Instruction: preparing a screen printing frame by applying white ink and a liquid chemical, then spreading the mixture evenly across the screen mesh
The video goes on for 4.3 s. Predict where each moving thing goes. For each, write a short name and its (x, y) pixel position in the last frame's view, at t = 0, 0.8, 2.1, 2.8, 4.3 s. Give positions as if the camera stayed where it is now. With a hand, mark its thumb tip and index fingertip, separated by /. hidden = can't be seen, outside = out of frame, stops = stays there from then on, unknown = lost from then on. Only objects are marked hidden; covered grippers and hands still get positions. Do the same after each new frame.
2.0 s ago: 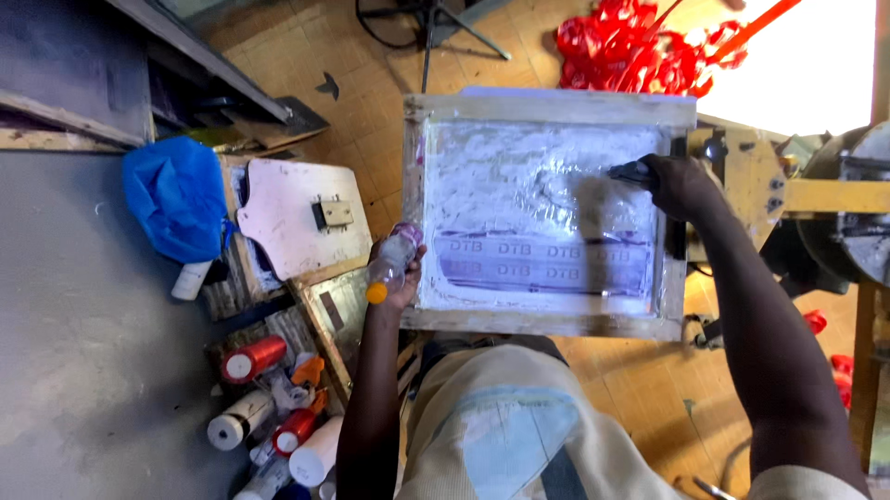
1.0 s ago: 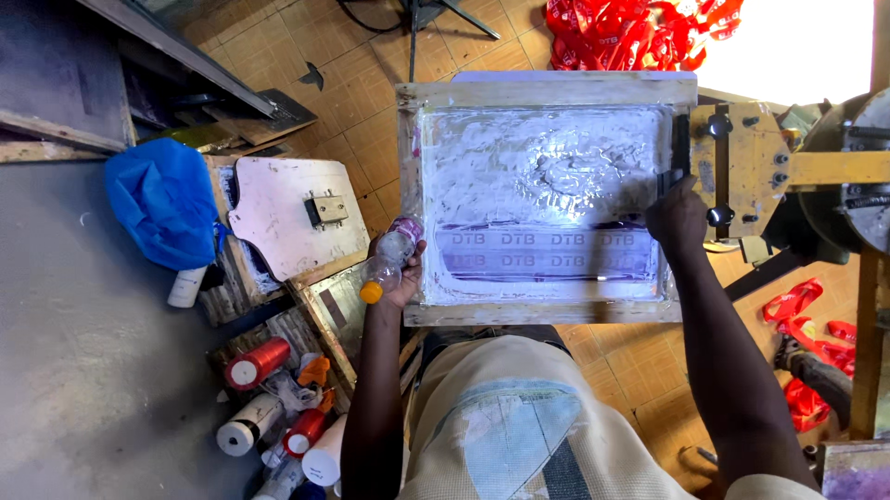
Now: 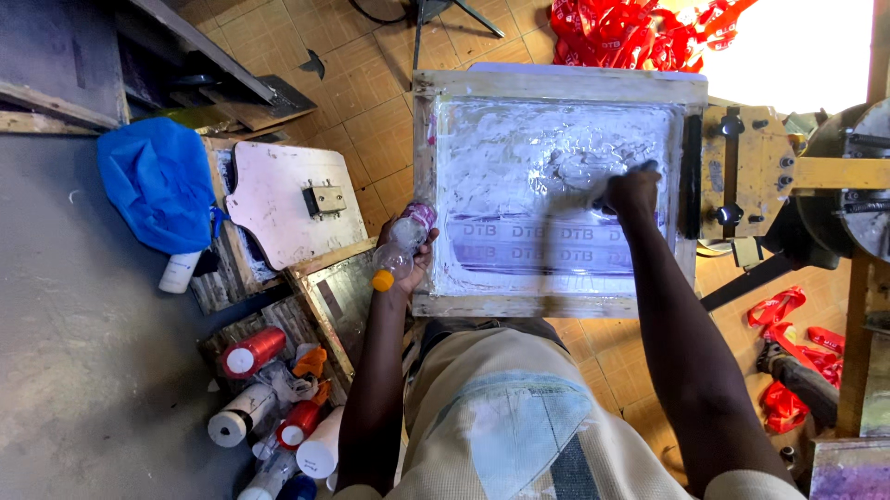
small black squeegee: (626, 186) (671, 213) (608, 159) (611, 171) (618, 169)
right hand: (615, 182)/(641, 180) (663, 220)/(697, 211) (611, 165)/(622, 151) (626, 189)/(615, 170) (638, 190)/(633, 167)

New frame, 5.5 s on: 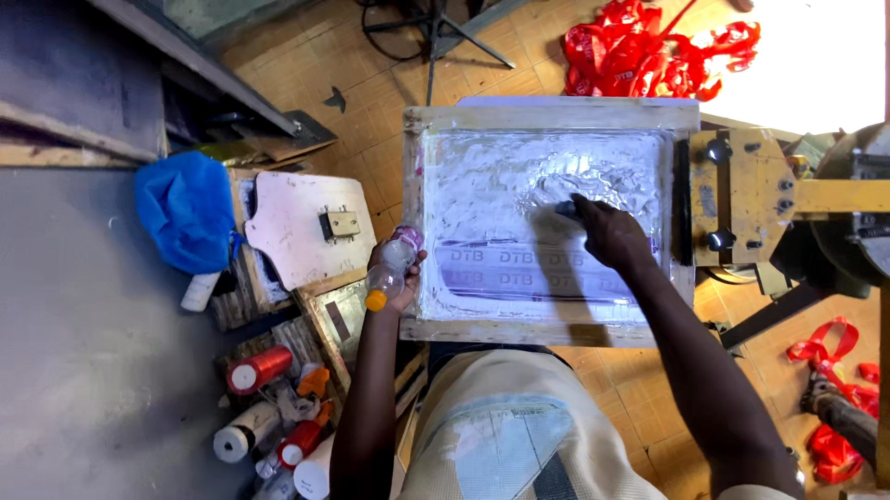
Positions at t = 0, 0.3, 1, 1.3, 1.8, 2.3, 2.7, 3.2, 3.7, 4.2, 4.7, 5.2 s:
small black squeegee: (572, 210) (643, 204) (612, 179) (586, 176) (585, 181) (596, 210) (605, 207) (589, 208) (584, 174) (588, 214) (577, 224) (581, 229)
right hand: (591, 228)/(573, 198) (646, 218)/(652, 190) (611, 184)/(620, 166) (595, 187)/(590, 164) (602, 195)/(588, 174) (614, 223)/(600, 205) (615, 217)/(603, 205) (601, 215)/(587, 203) (600, 193)/(588, 177) (605, 222)/(589, 208) (599, 232)/(580, 223) (602, 238)/(583, 230)

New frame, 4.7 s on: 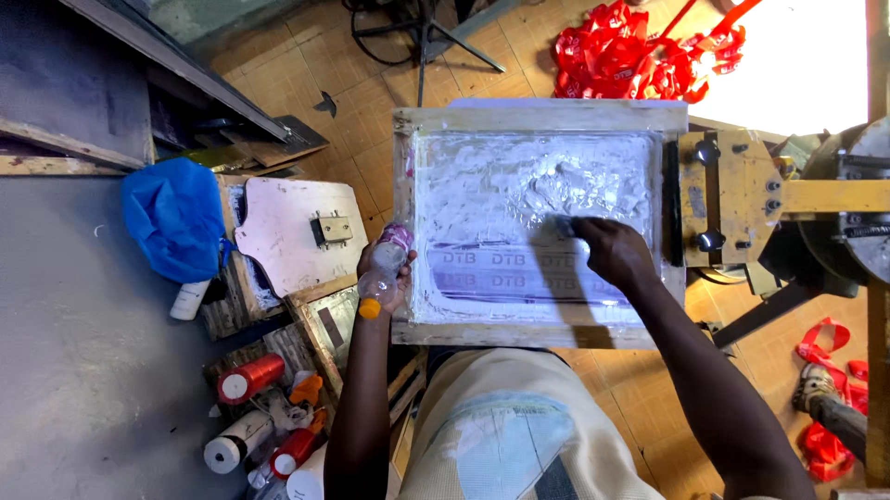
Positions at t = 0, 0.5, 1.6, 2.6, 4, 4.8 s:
small black squeegee: (567, 226) (571, 232) (624, 156) (595, 180) (595, 204) (625, 168)
right hand: (589, 235)/(570, 226) (593, 241)/(574, 232) (636, 166)/(628, 145) (605, 195)/(598, 179) (615, 212)/(596, 196) (638, 183)/(629, 161)

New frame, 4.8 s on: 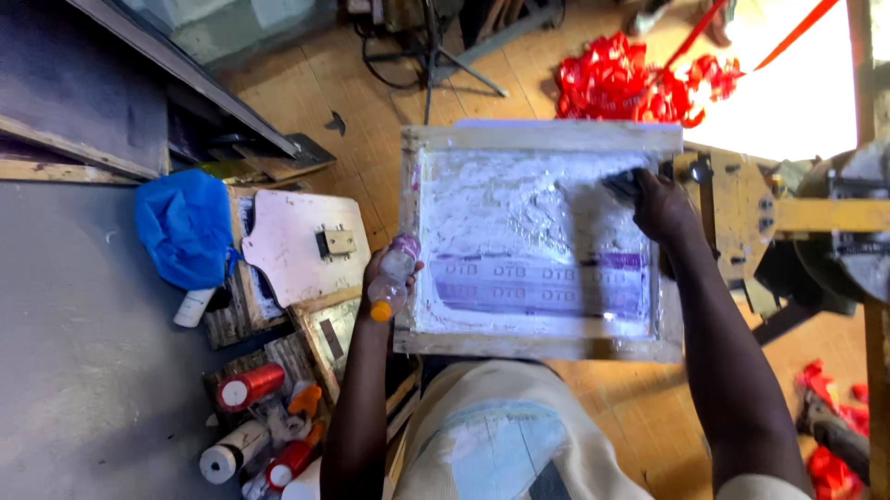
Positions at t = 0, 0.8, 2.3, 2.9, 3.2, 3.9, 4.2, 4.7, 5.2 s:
small black squeegee: (623, 185) (650, 169) (598, 176) (518, 246) (507, 204) (520, 215) (547, 209) (521, 212) (487, 247)
right hand: (635, 199)/(627, 178) (643, 184)/(656, 168) (598, 189)/(609, 160) (531, 263)/(512, 243) (518, 217)/(503, 204) (531, 240)/(523, 220) (551, 231)/(544, 210) (533, 234)/(526, 208) (496, 269)/(482, 247)

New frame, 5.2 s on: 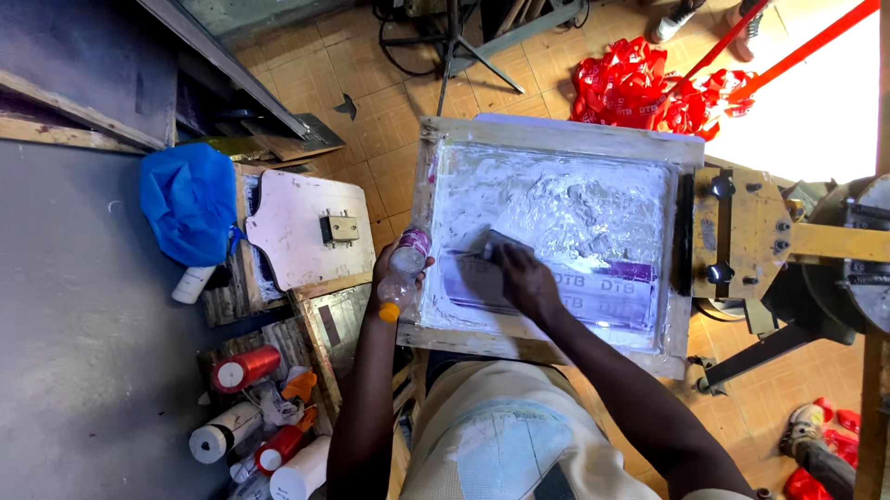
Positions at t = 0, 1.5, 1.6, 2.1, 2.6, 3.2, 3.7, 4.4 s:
small black squeegee: (503, 246) (653, 225) (636, 217) (599, 235) (625, 210) (612, 222) (617, 218) (639, 215)
right hand: (510, 269)/(498, 245) (633, 235)/(656, 231) (628, 224)/(648, 219) (614, 246)/(602, 232) (630, 226)/(632, 205) (619, 233)/(624, 219) (624, 232)/(625, 214) (640, 227)/(646, 214)

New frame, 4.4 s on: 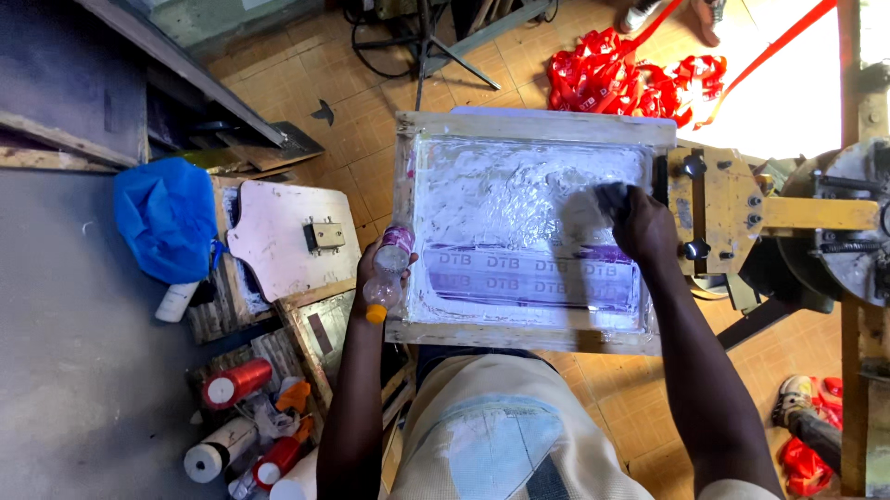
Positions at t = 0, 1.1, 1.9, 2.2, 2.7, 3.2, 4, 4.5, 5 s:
clear plastic bottle with orange cap: (387, 274) (392, 277) (382, 267) (384, 276) (384, 304) (380, 285) (378, 271) (376, 271) (386, 255)
small black squeegee: (612, 201) (606, 212) (575, 206) (520, 240) (542, 228) (555, 218) (601, 192) (608, 209) (640, 186)
left hand: (383, 237)/(414, 252) (384, 240)/(414, 257) (377, 240)/(393, 234) (376, 248)/(378, 233) (373, 270)/(385, 260) (366, 275)/(376, 252) (396, 291)/(371, 250) (406, 262)/(395, 261) (413, 259)/(394, 249)
right hand: (614, 214)/(619, 201) (614, 226)/(612, 209) (592, 219)/(581, 200) (537, 251)/(522, 240) (558, 240)/(547, 226) (568, 230)/(558, 211) (601, 204)/(608, 182) (610, 216)/(607, 204) (640, 183)/(655, 179)

